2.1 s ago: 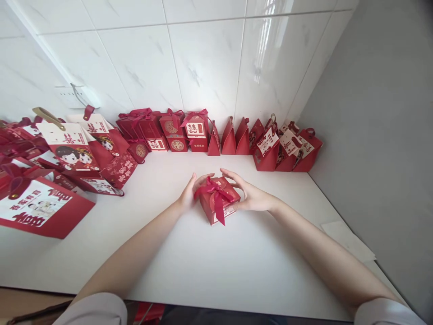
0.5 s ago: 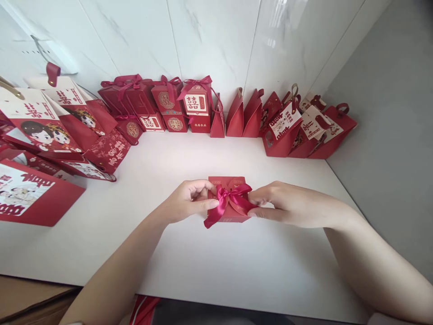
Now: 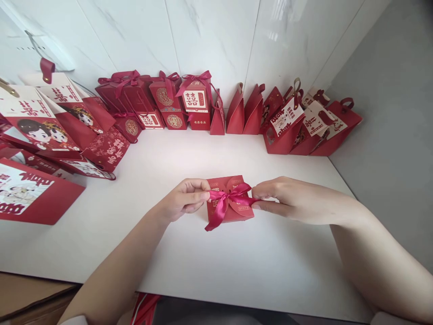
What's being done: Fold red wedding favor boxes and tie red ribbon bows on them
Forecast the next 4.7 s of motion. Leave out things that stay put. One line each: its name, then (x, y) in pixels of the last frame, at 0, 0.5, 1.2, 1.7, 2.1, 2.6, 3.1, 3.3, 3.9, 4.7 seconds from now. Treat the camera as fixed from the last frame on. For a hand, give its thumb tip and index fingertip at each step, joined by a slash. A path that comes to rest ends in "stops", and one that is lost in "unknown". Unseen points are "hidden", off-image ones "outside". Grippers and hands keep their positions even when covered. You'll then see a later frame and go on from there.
left hand: (210, 195)/(205, 199) (206, 177)/(195, 193) (210, 184)/(205, 192) (207, 180)/(201, 200) (203, 179)/(204, 192) (207, 183)/(211, 179) (208, 182)/(210, 166) (210, 184)/(218, 179) (203, 183)/(206, 187) (215, 202)/(212, 197)
right hand: (256, 204)/(264, 214) (253, 205)/(271, 212) (252, 206)/(263, 215) (252, 207)/(260, 217) (251, 206)/(269, 212) (250, 206)/(266, 215) (249, 208)/(265, 217) (248, 209)/(264, 217) (249, 207)/(266, 214) (242, 203)/(259, 208)

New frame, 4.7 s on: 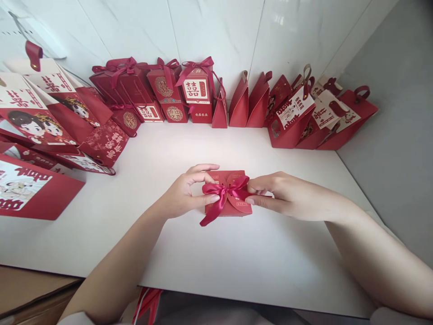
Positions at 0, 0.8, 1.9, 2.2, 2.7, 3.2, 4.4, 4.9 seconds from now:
left hand: (219, 198)/(215, 193) (210, 181)/(214, 187) (219, 186)/(228, 169) (223, 198)/(233, 181) (221, 204)/(229, 172) (219, 205)/(228, 181) (229, 213)/(227, 190) (231, 213)/(227, 191)
right hand: (247, 199)/(265, 204) (250, 199)/(267, 204) (249, 195)/(263, 202) (250, 196)/(265, 202) (253, 198)/(269, 204) (264, 204)/(275, 208) (247, 207)/(252, 202) (256, 205)/(260, 205)

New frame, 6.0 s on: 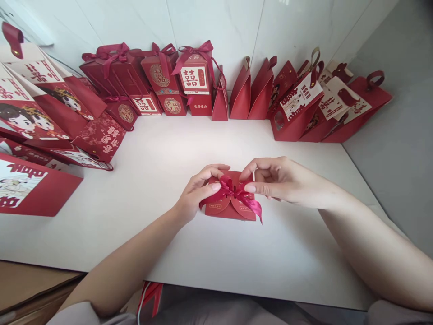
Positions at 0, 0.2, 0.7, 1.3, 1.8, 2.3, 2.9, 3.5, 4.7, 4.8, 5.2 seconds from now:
small red favor box with ribbon bow: (231, 194) (230, 195) (225, 205) (226, 207) (222, 206) (223, 202) (224, 186) (223, 186) (224, 189) stops
left hand: (222, 185)/(226, 185) (228, 190)/(228, 189) (219, 196)/(216, 197) (212, 201)/(207, 205) (219, 198)/(205, 205) (215, 187)/(225, 191) (213, 173)/(222, 172) (219, 177)/(223, 172) (210, 175)/(217, 177) (208, 174)/(215, 180) (213, 174)/(218, 184)
right hand: (245, 191)/(243, 182) (247, 203)/(248, 191) (249, 199)/(248, 206) (254, 229)/(250, 238) (242, 206)/(254, 225) (244, 197)/(255, 216) (246, 171)/(253, 172) (239, 190)/(243, 184) (237, 190)/(237, 184) (235, 191)/(236, 183) (240, 189)/(237, 192)

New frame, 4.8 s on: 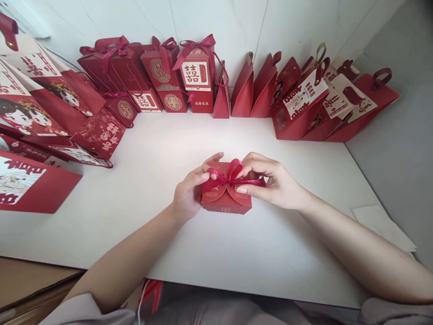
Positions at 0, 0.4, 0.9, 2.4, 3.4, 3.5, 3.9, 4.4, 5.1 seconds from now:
small red favor box with ribbon bow: (226, 188) (227, 190) (228, 190) (230, 193) (226, 196) stops
left hand: (210, 172)/(217, 178) (215, 172)/(220, 183) (217, 175)/(216, 187) (219, 183)/(209, 198) (216, 181)/(205, 197) (216, 181)/(206, 197) (226, 191)/(198, 195) (223, 186)/(204, 199) (216, 184)/(204, 200)
right hand: (237, 190)/(237, 182) (242, 189)/(239, 191) (246, 174)/(246, 181) (247, 180)/(245, 196) (253, 178)/(261, 192) (258, 199)/(268, 213) (248, 209)/(258, 217) (253, 210)/(270, 216) (248, 201)/(260, 212)

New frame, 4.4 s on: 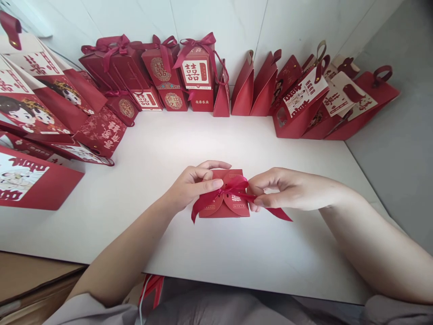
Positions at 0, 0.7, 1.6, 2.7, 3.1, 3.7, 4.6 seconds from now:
left hand: (223, 183)/(204, 196) (216, 181)/(203, 197) (220, 204)/(200, 194) (217, 208)/(205, 198) (218, 207)/(207, 199) (225, 189)/(219, 184) (226, 197)/(223, 197)
right hand: (252, 205)/(268, 211) (247, 197)/(259, 208) (237, 192)/(240, 196) (238, 188)/(249, 200) (239, 187)/(240, 197) (238, 180)/(242, 193) (237, 176)/(243, 190)

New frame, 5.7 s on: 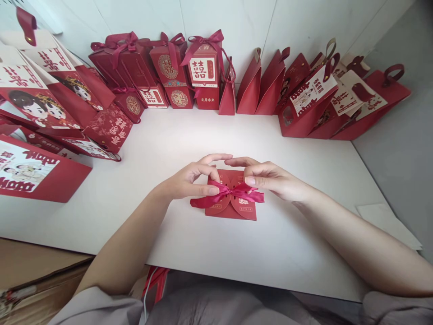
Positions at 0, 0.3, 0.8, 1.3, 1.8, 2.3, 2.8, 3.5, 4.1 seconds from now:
small red favor box with ribbon bow: (231, 194) (227, 192) (226, 192) (224, 195) (227, 197) (229, 197) (226, 199) (228, 207) (226, 208)
left hand: (220, 193)/(215, 192) (222, 179)/(209, 193) (223, 184)/(200, 190) (221, 191)/(197, 194) (232, 190)/(206, 198) (213, 190)/(201, 192) (219, 199)/(209, 205) (211, 226)/(192, 226) (208, 215)/(209, 202)
right hand: (243, 180)/(253, 194) (242, 179)/(253, 194) (241, 180)/(250, 196) (241, 187)/(252, 200) (244, 171)/(235, 185) (242, 180)/(255, 190) (241, 186)/(258, 193) (238, 193)/(252, 201) (241, 196)/(251, 200)

